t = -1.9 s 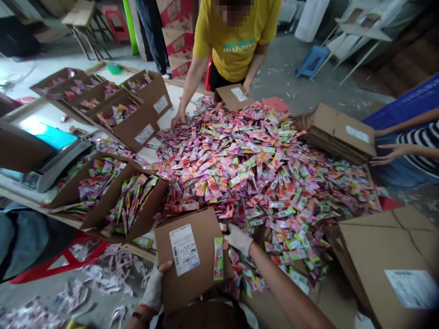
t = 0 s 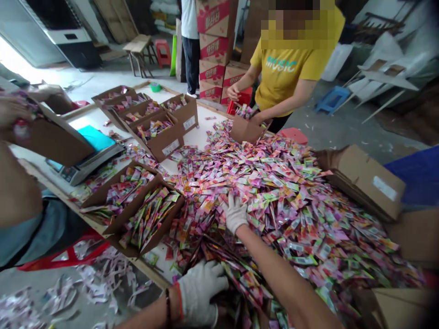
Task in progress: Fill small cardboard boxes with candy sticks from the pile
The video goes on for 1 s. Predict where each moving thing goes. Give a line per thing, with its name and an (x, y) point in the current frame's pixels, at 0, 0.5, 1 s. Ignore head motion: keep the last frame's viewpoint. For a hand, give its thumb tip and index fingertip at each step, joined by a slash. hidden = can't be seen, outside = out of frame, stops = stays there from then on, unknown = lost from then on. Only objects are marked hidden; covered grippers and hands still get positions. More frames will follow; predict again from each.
handful of colorful candy sticks: (237, 203) (232, 232) (224, 288)
left hand: (225, 317)/(227, 293) (202, 249)/(212, 229) (215, 286)/(225, 278)

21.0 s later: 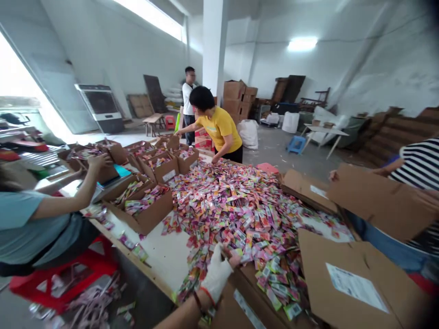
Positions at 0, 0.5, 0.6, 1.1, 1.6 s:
small brown cardboard box with white label: (244, 306) (262, 327) outside outside outside
left hand: (240, 255)/(231, 253) (251, 281)/(238, 255) (249, 276)/(239, 257) outside outside

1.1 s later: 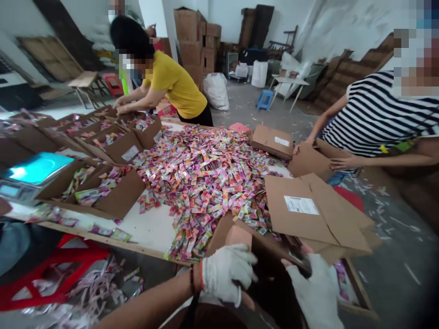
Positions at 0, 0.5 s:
small brown cardboard box with white label: (257, 265) (258, 282)
left hand: (256, 310)/(252, 299) (247, 273)/(258, 253)
right hand: (292, 259)/(301, 247) (288, 299)/(271, 285)

